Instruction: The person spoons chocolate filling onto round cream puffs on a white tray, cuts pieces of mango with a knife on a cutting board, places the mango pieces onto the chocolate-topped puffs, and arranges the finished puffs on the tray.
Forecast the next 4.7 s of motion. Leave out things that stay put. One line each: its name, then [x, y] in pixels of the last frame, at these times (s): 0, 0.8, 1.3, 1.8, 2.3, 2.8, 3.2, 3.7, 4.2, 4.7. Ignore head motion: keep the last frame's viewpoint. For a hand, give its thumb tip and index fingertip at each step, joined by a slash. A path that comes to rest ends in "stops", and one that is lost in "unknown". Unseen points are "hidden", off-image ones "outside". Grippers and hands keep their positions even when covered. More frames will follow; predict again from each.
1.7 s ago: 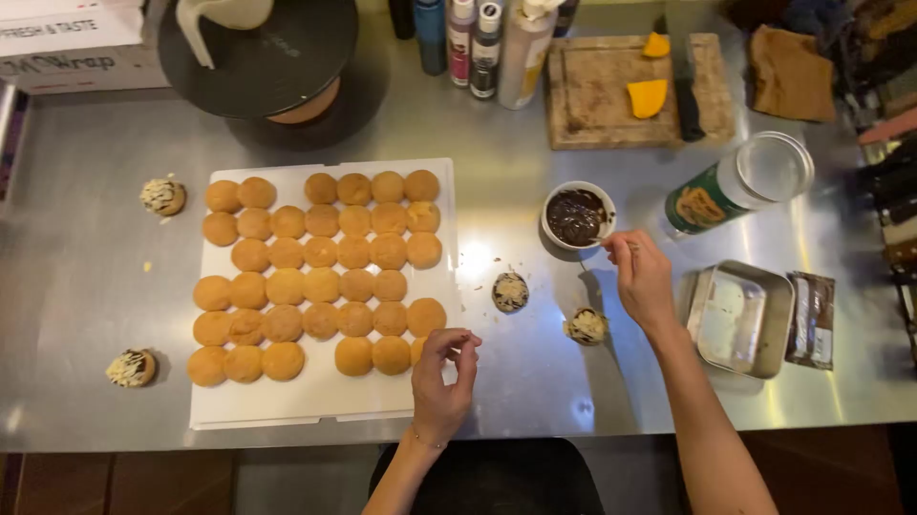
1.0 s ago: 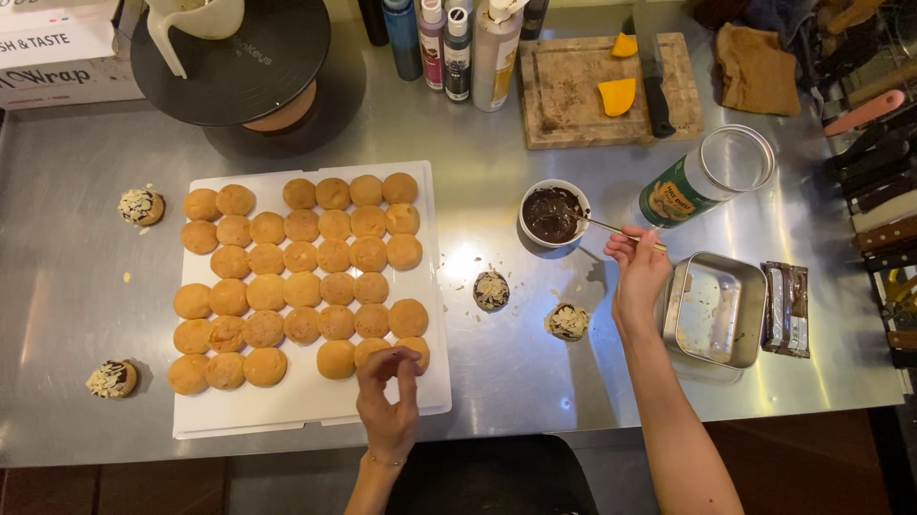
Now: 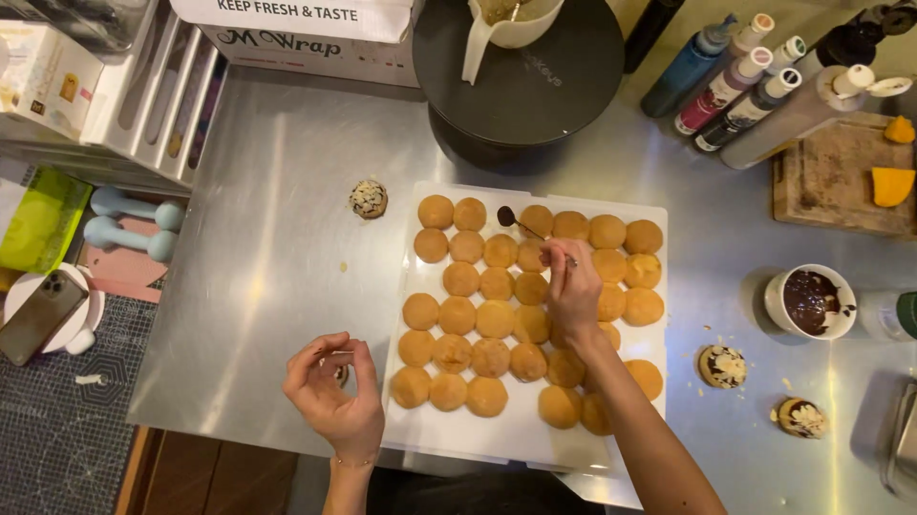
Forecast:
long thin metal spoon: [534, 235] [517, 234] [579, 231] [658, 283] [839, 332] [842, 355] [842, 355] [842, 355] [842, 355] [830, 324]
chocolate and almond topped puff: [368, 199] [368, 199] [368, 199] [364, 205] [355, 194] [480, 203] [503, 212] [499, 216] [493, 210] [493, 210]
left hand: [363, 350]/[320, 343] [300, 303]/[257, 290] [375, 226]/[332, 168] [360, 233]/[371, 159] [353, 221]/[367, 151] [473, 231]/[500, 154] [498, 239]/[521, 170] [489, 246]/[512, 176] [531, 224]/[532, 148] [681, 314]/[660, 269]
right hand: [554, 246]/[549, 245] [524, 247]/[524, 244] [625, 252]/[605, 248] [711, 319]/[689, 313] [895, 373]/[859, 351] [873, 432]/[848, 427] [875, 444]/[885, 435] [874, 429]/[894, 423] [838, 368]/[837, 370] [843, 330]/[834, 323]

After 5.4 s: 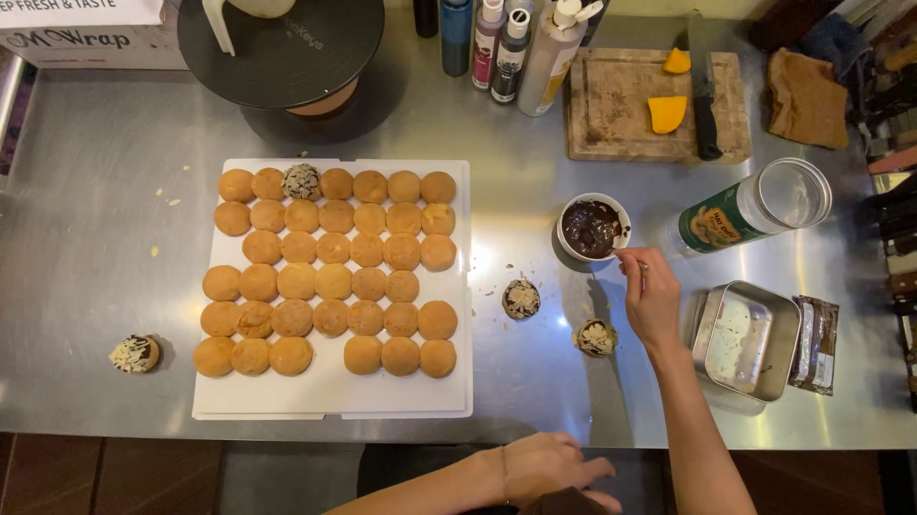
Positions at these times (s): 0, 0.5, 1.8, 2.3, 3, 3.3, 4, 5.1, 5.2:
long thin metal spoon: [616, 252] [627, 244] [236, 259] [212, 266] [227, 255] [299, 246] [628, 241] [617, 244] [617, 244]
left hand: outside/[604, 477] [458, 320]/[451, 288] [152, 381]/[75, 345] [143, 384]/[79, 339] [92, 380]/[56, 344] [8, 376]/outside [458, 377]/[447, 322] [575, 349]/[616, 284] [576, 350]/[615, 286]
right hand: [628, 256]/[619, 255] [653, 250]/[635, 249] [263, 265]/[256, 265] [210, 285]/[204, 278] [219, 273]/[219, 270] [330, 257]/[316, 258] [671, 247]/[653, 245] [637, 359]/[642, 346] [632, 360]/[637, 345]

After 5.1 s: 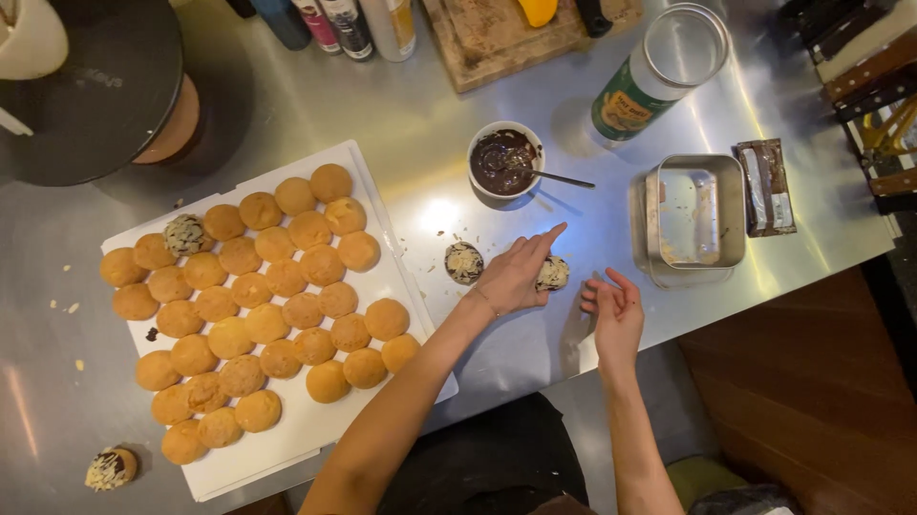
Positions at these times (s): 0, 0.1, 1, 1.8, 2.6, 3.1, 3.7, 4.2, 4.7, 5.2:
long thin metal spoon: [552, 176] [552, 176] [552, 176] [552, 176] [552, 176] [552, 176] [551, 188] [537, 192] [568, 175] [488, 223]
chocolate and almond topped puff: [552, 273] [552, 276] [80, 349] [125, 338] [121, 331] stops
left hand: [543, 298]/[561, 224] [544, 299]/[561, 226] [107, 365]/[31, 303] [138, 362]/[105, 298] [101, 339]/[103, 313] [58, 349]/[86, 331] [29, 388]/[67, 351] [330, 343]/[341, 325] [356, 273]/[338, 233] [302, 288]/[247, 261]
right hand: [605, 287]/[606, 271] [600, 289]/[601, 272] [291, 322]/[300, 289] [165, 356]/[188, 304] [200, 361]/[208, 327] [248, 353]/[256, 324] [599, 187]/[595, 189] [554, 192]/[547, 193] [625, 180]/[600, 177] [574, 212]/[546, 218]

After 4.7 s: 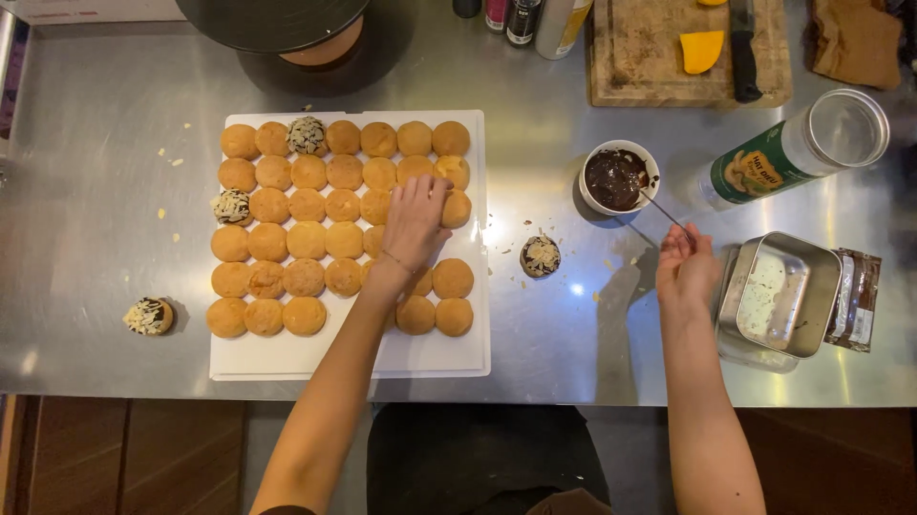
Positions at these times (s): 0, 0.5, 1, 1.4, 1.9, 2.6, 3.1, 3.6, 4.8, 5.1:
long thin metal spoon: [662, 212] [599, 221] [460, 267] [476, 264] [549, 234] [649, 212] stops
chocolate and almond topped puff: [540, 256] [540, 256] [540, 256] [540, 256] [540, 256] [532, 259] [538, 255] [459, 244] [441, 239] [441, 239]
left hand: [447, 230]/[450, 187] [414, 220]/[385, 177] [334, 363]/[330, 353] [347, 360]/[338, 347] [347, 360]/[336, 345] [368, 349]/[356, 334] [415, 282]/[396, 263] [447, 282]/[431, 265] [470, 280]/[439, 270] [409, 319]/[389, 296]
right hand: [714, 235]/[690, 226] [679, 238]/[648, 236] [491, 295]/[489, 288] [511, 286]/[505, 281] [609, 254]/[589, 253] [509, 283]/[568, 251] [526, 274]/[582, 241] [467, 267]/[482, 209] [492, 257]/[501, 215] [649, 239]/[665, 237]

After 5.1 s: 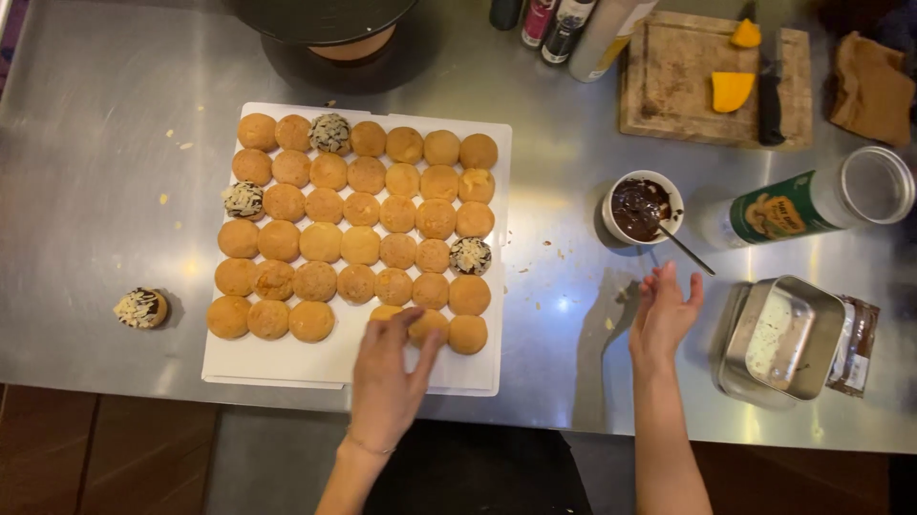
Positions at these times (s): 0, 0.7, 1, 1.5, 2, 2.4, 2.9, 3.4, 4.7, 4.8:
long thin metal spoon: [681, 246] [692, 239] [699, 221] [404, 354] [315, 365] [354, 355] [414, 335] [546, 323] [689, 268] [689, 265]
chocolate and almond topped puff: [140, 308] [140, 308] [133, 314] [101, 312] [77, 322] [137, 332] [265, 345] [343, 321] [352, 322] [353, 322]
left hand: [437, 337]/[417, 311] [181, 343]/[87, 330] [176, 323]/[86, 302] [147, 320]/[89, 276] [126, 334]/[48, 274] [180, 351]/[98, 280] [288, 365]/[232, 298] [346, 348]/[332, 279] [339, 352]/[325, 285] [336, 354]/[313, 291]
right hand: [674, 269]/[688, 268] [731, 246]/[701, 242] [744, 262]/[726, 250] [463, 379]/[441, 368] [328, 392]/[332, 382] [379, 386]/[376, 373] [470, 356]/[447, 353] [603, 365]/[577, 356] [732, 296]/[706, 279] [730, 293]/[705, 277]

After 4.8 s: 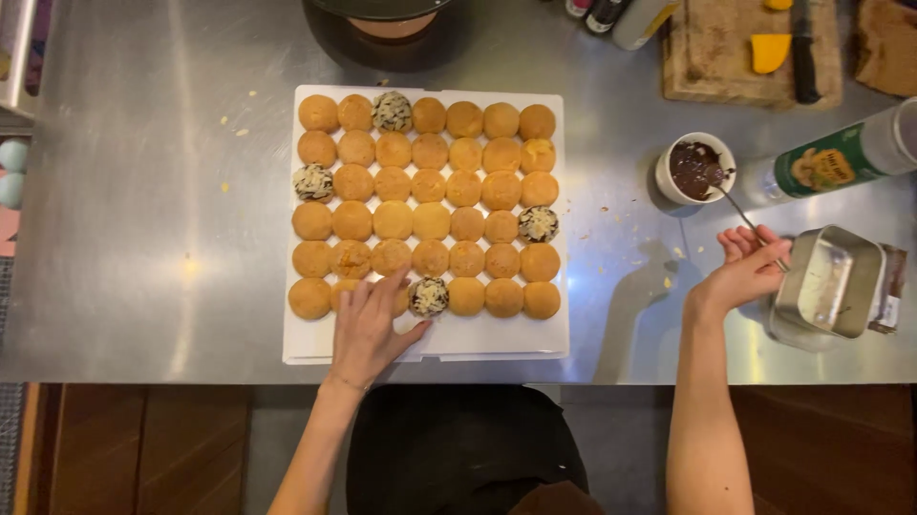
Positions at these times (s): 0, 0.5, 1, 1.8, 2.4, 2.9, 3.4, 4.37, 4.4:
long thin metal spoon: [745, 219] [719, 219] stops
plain golden cream puff: [466, 296] [466, 296] [466, 296] [466, 296] [470, 300] [547, 298] [602, 333] [525, 337] [517, 337]
left hand: [424, 325]/[406, 264] [403, 319]/[378, 300] [401, 315]/[389, 278] [412, 325]/[388, 296] [397, 330]/[375, 308] [436, 349]/[433, 325] [500, 343]/[478, 305] [307, 335]/[278, 314] [298, 330]/[269, 309]
right hand: [789, 242]/[760, 230] [663, 280]/[690, 269] [452, 310]/[487, 269] [449, 316]/[451, 280] [463, 319]/[480, 275] [526, 313]/[561, 276] [587, 340]/[613, 321] [509, 348]/[529, 320] [499, 348]/[520, 320]

